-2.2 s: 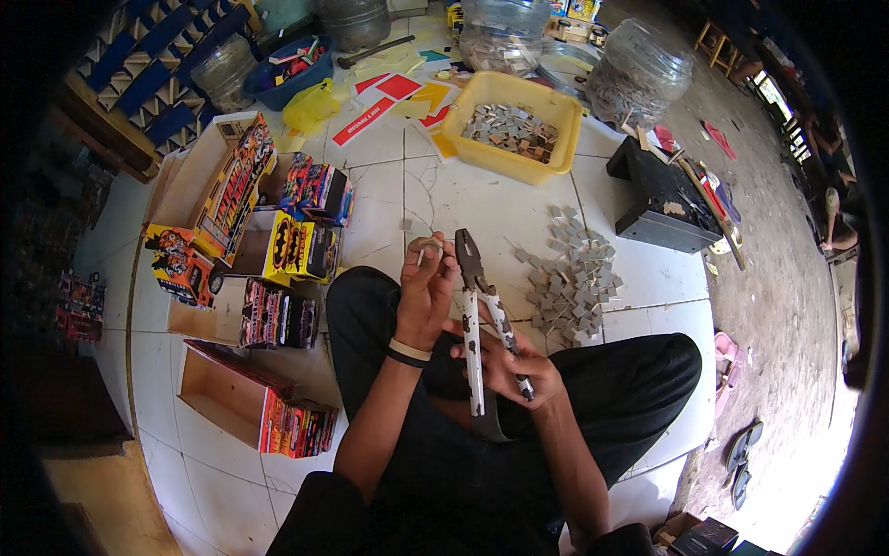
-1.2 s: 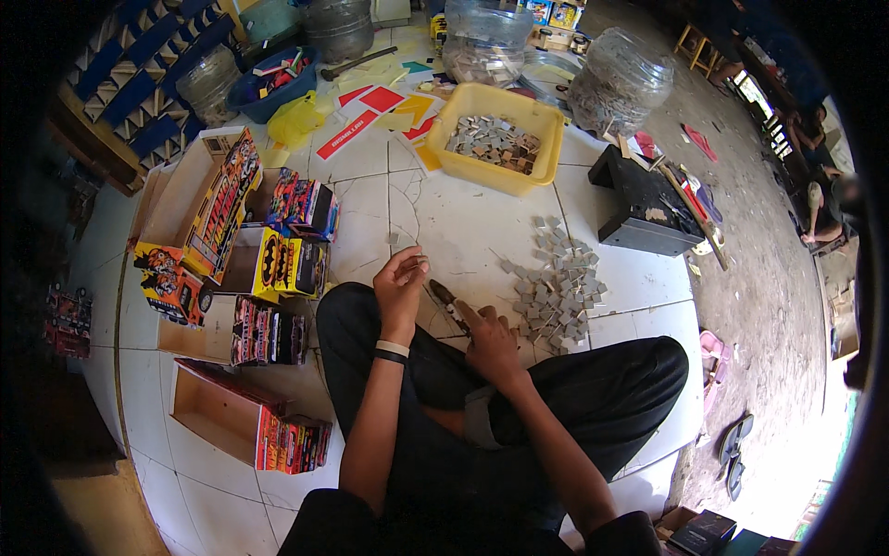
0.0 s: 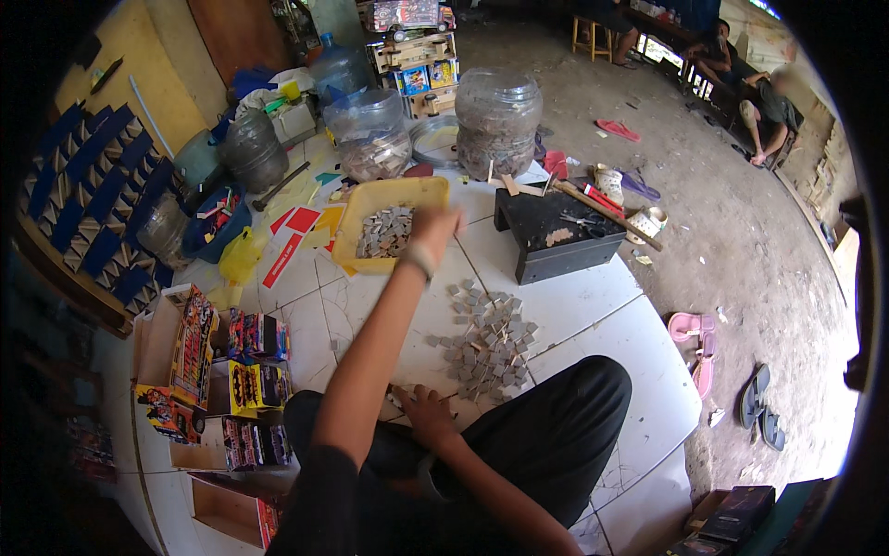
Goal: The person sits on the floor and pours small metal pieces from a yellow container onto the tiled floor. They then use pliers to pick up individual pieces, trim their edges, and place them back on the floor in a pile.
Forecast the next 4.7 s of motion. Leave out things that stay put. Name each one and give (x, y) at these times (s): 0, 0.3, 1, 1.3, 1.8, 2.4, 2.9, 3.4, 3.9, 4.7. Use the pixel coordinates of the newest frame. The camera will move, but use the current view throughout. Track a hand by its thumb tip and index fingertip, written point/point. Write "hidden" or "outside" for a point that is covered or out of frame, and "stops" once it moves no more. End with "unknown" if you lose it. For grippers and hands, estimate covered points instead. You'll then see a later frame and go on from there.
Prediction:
pliers with patterned white handles: (397, 396) (431, 379) (537, 318) (533, 326) (430, 363) (397, 388) (399, 389) (390, 394) (390, 386) (397, 385)
left hand: (458, 207)/(457, 217) (455, 108)/(452, 115) (430, 367)/(429, 355) (435, 347)/(431, 333) (364, 361)/(363, 354) (363, 360)/(360, 354) (367, 361)/(364, 354) (359, 360)/(356, 350) (354, 358)/(352, 348) (344, 356)/(349, 349)
right hand: (416, 416)/(399, 387) (416, 419)/(400, 387) (516, 341)/(528, 318) (519, 348)/(532, 326) (430, 396)/(432, 371) (410, 428)/(405, 388) (410, 430)/(407, 390) (402, 439)/(400, 392) (416, 423)/(400, 379) (417, 421)/(402, 381)

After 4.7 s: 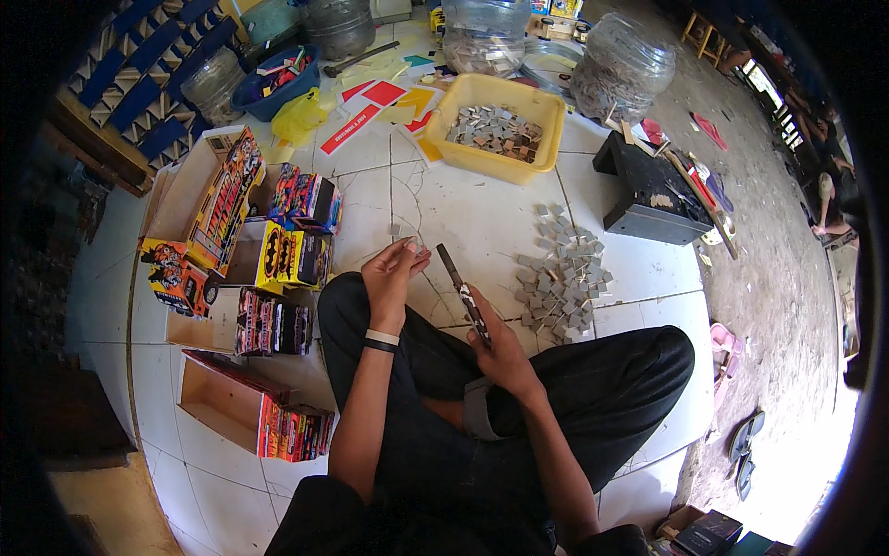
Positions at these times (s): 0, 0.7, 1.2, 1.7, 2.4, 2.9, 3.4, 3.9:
small grey square piece with pin: (414, 247) (417, 249) (417, 249) (408, 250) (430, 247) (437, 252) stops
left hand: (413, 244)/(416, 238) (418, 245)/(420, 241) (419, 245)/(420, 241) (421, 249)/(430, 243) (428, 252)/(432, 242) (439, 258)/(441, 247) stops
right hand: (473, 337)/(473, 289) (473, 337)/(472, 287) (477, 335)/(472, 286) (458, 347)/(458, 299) (474, 334)/(486, 293) (465, 336)/(476, 288) (464, 338)/(473, 288) (456, 345)/(452, 336)

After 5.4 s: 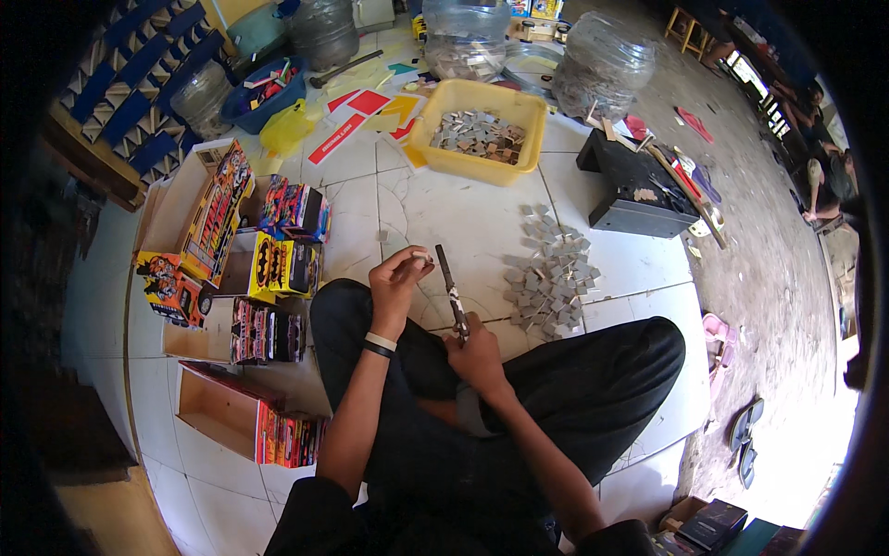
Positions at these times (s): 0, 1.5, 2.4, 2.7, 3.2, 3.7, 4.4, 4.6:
pliers with patterned white handles: (453, 292) (586, 264) (467, 284) (469, 284) (466, 285) (467, 289) (472, 278) (478, 277)
left hand: (422, 258)/(425, 248) (513, 263)/(515, 249) (436, 247)/(428, 241) (439, 246)/(429, 241) (436, 247)/(428, 242) (435, 245)/(430, 236) (422, 242)/(417, 230) (417, 240)/(413, 229)
right hand: (446, 337)/(461, 328) (563, 287)/(572, 265) (469, 328)/(470, 292) (470, 327)/(472, 287) (466, 329)/(467, 288) (463, 336)/(464, 291) (474, 324)/(485, 271) (481, 320)/(486, 271)

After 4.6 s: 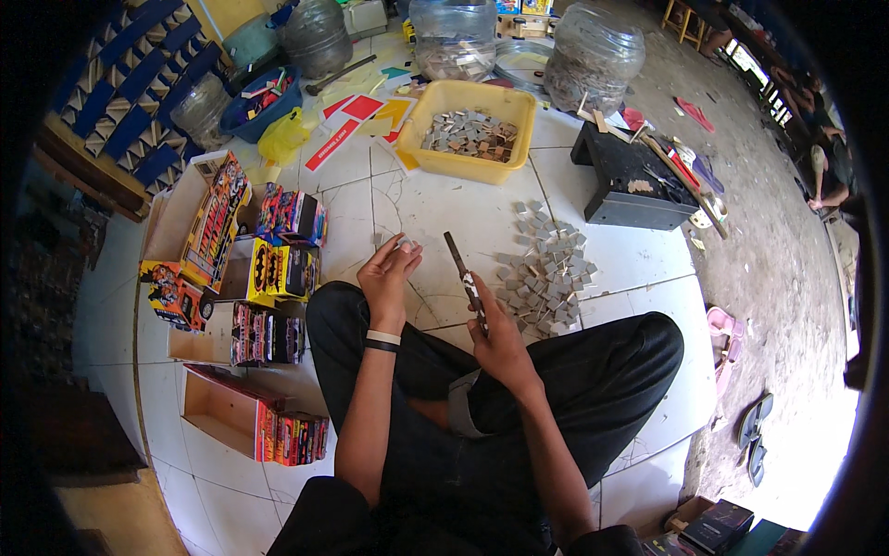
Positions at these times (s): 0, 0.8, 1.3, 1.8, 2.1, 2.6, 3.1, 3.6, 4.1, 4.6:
pliers with patterned white handles: (468, 281) (453, 289) (454, 289) (444, 295) (441, 297) (454, 295) stops
left hand: (408, 246)/(405, 235) (409, 246)/(409, 239) (413, 245)/(414, 239) (411, 243)/(421, 242) (409, 244)/(420, 244) (397, 246)/(405, 239) (424, 252)/(429, 243) stops
right hand: (473, 324)/(476, 274) (461, 332)/(461, 280) (461, 331)/(463, 280) (446, 336)/(442, 296) (447, 336)/(439, 299) (455, 332)/(458, 296) (457, 330)/(460, 290) (455, 331)/(460, 288) (443, 342)/(442, 333) (436, 336)/(450, 340)

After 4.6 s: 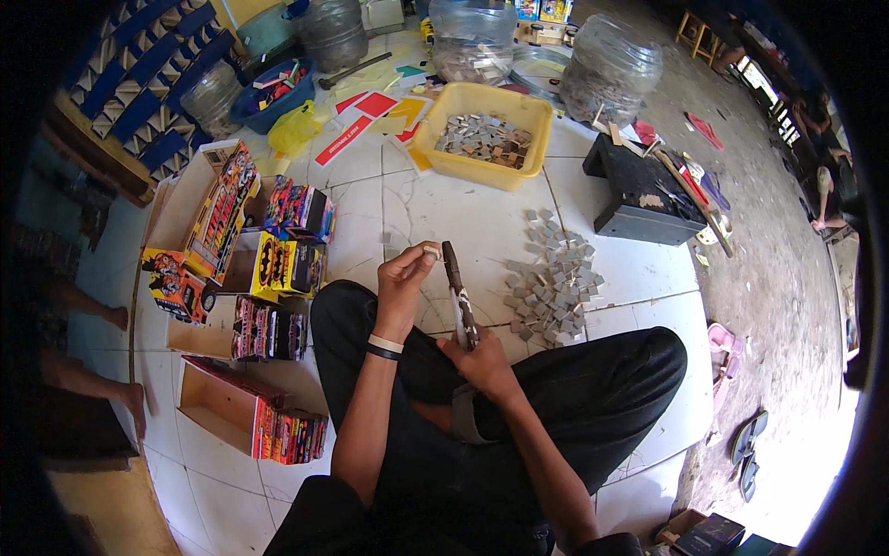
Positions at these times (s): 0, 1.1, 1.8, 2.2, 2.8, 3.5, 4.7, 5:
pliers with patterned white handles: (460, 295) (614, 275) (536, 280) (476, 295) (476, 298) (475, 300) (435, 404) (448, 402)
small grey square piece with pin: hidden hidden (444, 257) (442, 254) (447, 262) (445, 259) (405, 354) (401, 344)
left hand: (431, 257)/(436, 245) (454, 273)/(456, 254) (442, 255)/(440, 243) (446, 258)/(444, 251) (451, 263)/(454, 256) (450, 262)/(451, 256) (409, 353)/(412, 338) (406, 348)/(410, 336)
right hand: (442, 340)/(456, 345) (596, 293)/(592, 283) (518, 309)/(533, 279) (468, 327)/(483, 283) (469, 332)/(479, 287) (469, 333)/(478, 287) (449, 445)/(447, 378) (451, 437)/(459, 372)

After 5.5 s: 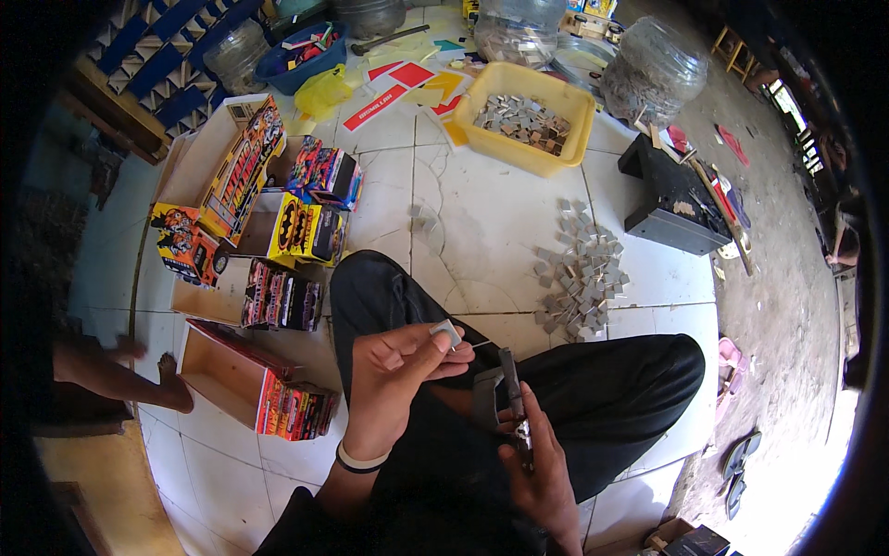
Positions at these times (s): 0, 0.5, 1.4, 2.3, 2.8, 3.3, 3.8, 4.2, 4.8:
pliers with patterned white handles: (520, 417) (505, 418) (533, 420) (521, 424) (517, 432) (517, 423) (520, 411) (523, 415) (522, 454)
small grey square piece with pin: (446, 334) (476, 346) (452, 337) (465, 348) (477, 346) (481, 331) (494, 355) (497, 361) (526, 428)
left hand: (443, 337)/(457, 329) (478, 356)/(481, 332) (451, 344)/(456, 332) (469, 356)/(474, 345) (498, 359)/(507, 342) (482, 343)/(496, 328) (498, 366)/(508, 343) (498, 373)/(509, 350) (523, 433)/(542, 412)
right hand: (502, 447)/(525, 385) (494, 453)/(517, 384) (517, 450)/(539, 383) (509, 458)/(525, 393) (503, 484)/(509, 408) (507, 472)/(517, 397) (502, 465)/(520, 391) (503, 467)/(517, 394) (468, 480)/(486, 483)

